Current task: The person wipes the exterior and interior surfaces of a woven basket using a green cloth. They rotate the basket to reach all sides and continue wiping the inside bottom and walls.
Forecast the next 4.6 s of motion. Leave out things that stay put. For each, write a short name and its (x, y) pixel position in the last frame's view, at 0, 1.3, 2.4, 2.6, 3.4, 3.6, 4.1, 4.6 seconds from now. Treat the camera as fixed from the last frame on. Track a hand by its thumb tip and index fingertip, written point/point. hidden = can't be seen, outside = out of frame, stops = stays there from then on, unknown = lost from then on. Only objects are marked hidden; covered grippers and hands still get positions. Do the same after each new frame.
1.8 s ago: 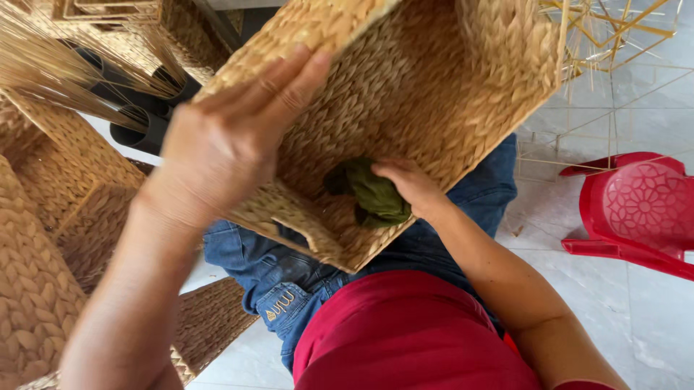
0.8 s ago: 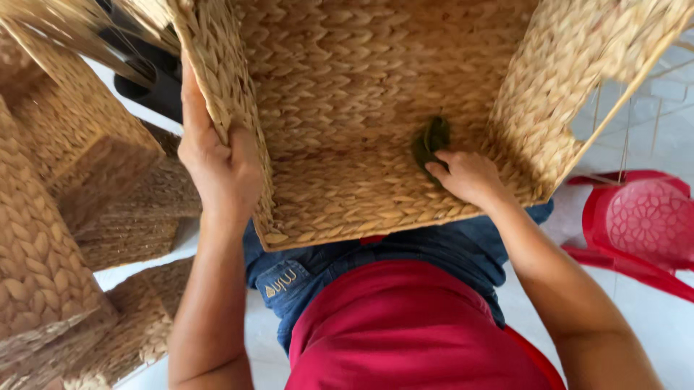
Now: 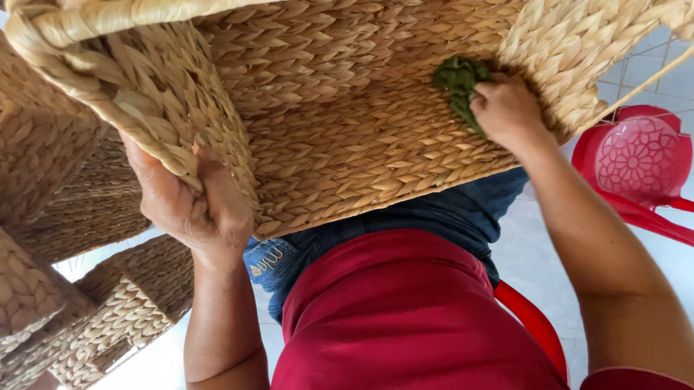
large rectangular woven basket: (352, 87) (377, 67) (354, 85) (353, 91) (358, 90) (364, 73) (361, 37) (351, 16)
green cloth: (463, 90) (273, 124) (343, 115) (463, 93) (464, 113) (442, 97) (316, 91) outside
left hand: (190, 161)/(123, 123) (207, 145)/(137, 62) (175, 151)/(98, 116) (183, 152)/(108, 115) (198, 145)/(121, 91) (215, 151)/(155, 80) (202, 127)/(115, 32) (197, 121)/(104, 5)
right hand: (464, 92)/(465, 90) (294, 152)/(287, 138) (374, 132)/(379, 131) (461, 99)/(464, 98) (457, 131)/(468, 133) (432, 129)/(441, 128) (322, 91)/(309, 78) (295, 22)/outside

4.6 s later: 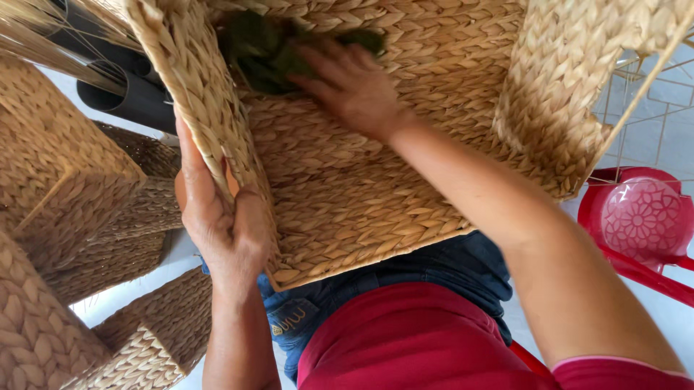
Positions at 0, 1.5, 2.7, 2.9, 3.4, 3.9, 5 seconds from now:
large rectangular woven basket: (385, 114) (383, 123) (377, 131) (374, 132) (382, 125) (380, 123) (388, 118)
green cloth: (280, 52) (420, 45) (304, 168) (336, 168) (435, 118) (357, 57) (372, 19)
left hand: (241, 195)/(184, 112) (258, 212)/(214, 134) (245, 209)/(193, 143) (246, 208)/(195, 143) (250, 212)/(196, 134) (249, 212)/(194, 136) (254, 196)/(203, 129)
right hand: (322, 92)/(295, 69) (409, 91)/(411, 72) (311, 199)/(289, 191) (380, 175)/(360, 170) (441, 104)/(431, 91) (383, 82)/(350, 75) (417, 39)/(385, 14)

